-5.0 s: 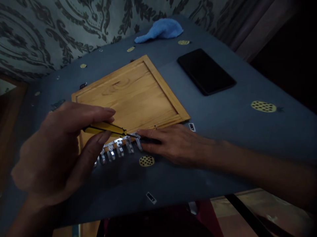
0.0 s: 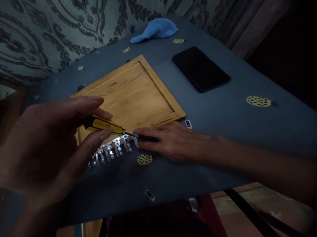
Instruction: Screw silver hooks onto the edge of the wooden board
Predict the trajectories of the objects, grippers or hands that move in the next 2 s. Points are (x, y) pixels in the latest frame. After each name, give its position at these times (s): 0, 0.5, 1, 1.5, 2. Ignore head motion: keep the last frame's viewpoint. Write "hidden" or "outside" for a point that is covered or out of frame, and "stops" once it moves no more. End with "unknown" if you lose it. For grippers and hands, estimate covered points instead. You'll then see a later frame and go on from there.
yellow and black screwdriver: (105, 125) (104, 125) (104, 125) (103, 126) (110, 137)

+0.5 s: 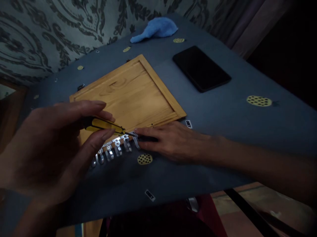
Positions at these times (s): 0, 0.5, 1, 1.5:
yellow and black screwdriver: (104, 125) (104, 126) (103, 126) (110, 137)

